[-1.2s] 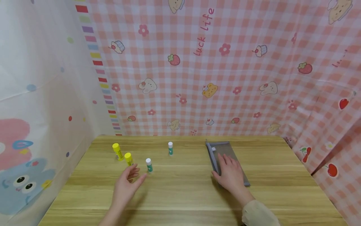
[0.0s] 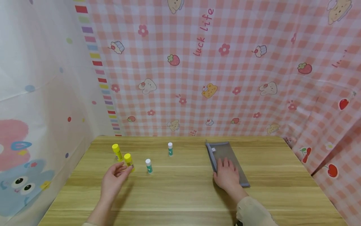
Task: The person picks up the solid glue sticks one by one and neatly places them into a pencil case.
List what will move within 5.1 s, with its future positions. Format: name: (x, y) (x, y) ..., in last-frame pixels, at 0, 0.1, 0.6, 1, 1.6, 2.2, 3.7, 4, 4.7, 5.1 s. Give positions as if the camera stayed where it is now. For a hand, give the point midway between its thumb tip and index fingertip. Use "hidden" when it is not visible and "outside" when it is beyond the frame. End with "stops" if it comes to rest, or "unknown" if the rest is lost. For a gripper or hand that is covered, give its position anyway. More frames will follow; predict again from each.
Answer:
yellow glue stick: (129, 161) (129, 161) (129, 161) (129, 161) (129, 162) (129, 162) (128, 159) (130, 159) (150, 165) (160, 170)
left hand: (129, 162) (129, 162) (127, 161) (127, 159) (130, 157) (131, 157) (129, 152) (130, 152) (149, 157) (158, 161)

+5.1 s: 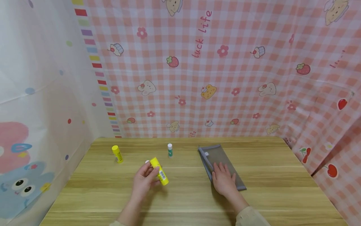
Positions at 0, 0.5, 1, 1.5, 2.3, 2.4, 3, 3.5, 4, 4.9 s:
yellow glue stick: (160, 171) (170, 172) (184, 173) (192, 173) (201, 173) (201, 172) (204, 171) (206, 171) (209, 167) (219, 161)
left hand: (158, 162) (167, 163) (181, 163) (189, 164) (197, 164) (198, 163) (201, 163) (202, 163) (203, 163) (199, 164)

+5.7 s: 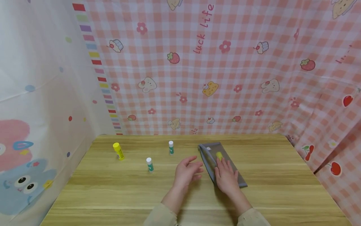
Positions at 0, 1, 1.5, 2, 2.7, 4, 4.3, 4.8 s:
left hand: (197, 157) (182, 151) (174, 152) (160, 151) (142, 151) (122, 154) (119, 153) (116, 150)

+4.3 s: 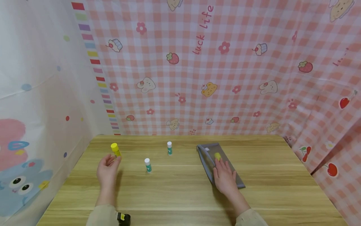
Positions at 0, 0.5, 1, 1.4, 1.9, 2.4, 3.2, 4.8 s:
yellow glue stick: (116, 151) (116, 151) (116, 151) (116, 151) (116, 151) (117, 152) (119, 154) (127, 147)
left hand: (117, 154) (114, 151) (115, 148) (116, 147) (117, 148) (119, 148) (119, 150) (127, 142)

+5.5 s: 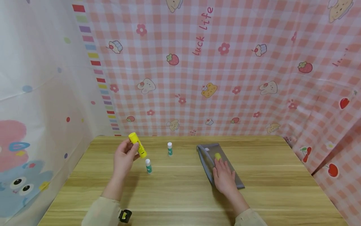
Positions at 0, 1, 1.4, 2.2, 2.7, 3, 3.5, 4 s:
yellow glue stick: (138, 145) (163, 157) (170, 162) (183, 167) (193, 170) (196, 170) (201, 171) (205, 170)
left hand: (138, 140) (163, 150) (170, 155) (182, 160) (192, 163) (195, 163) (199, 164) (203, 163)

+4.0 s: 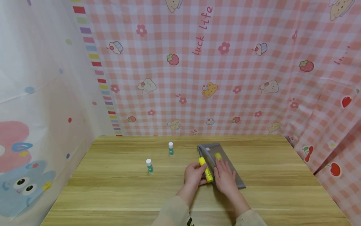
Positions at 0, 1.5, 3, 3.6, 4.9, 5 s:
yellow glue stick: (206, 169) (216, 163) stops
left hand: (204, 163) (205, 163) (190, 165) (179, 165) (149, 160) (148, 160)

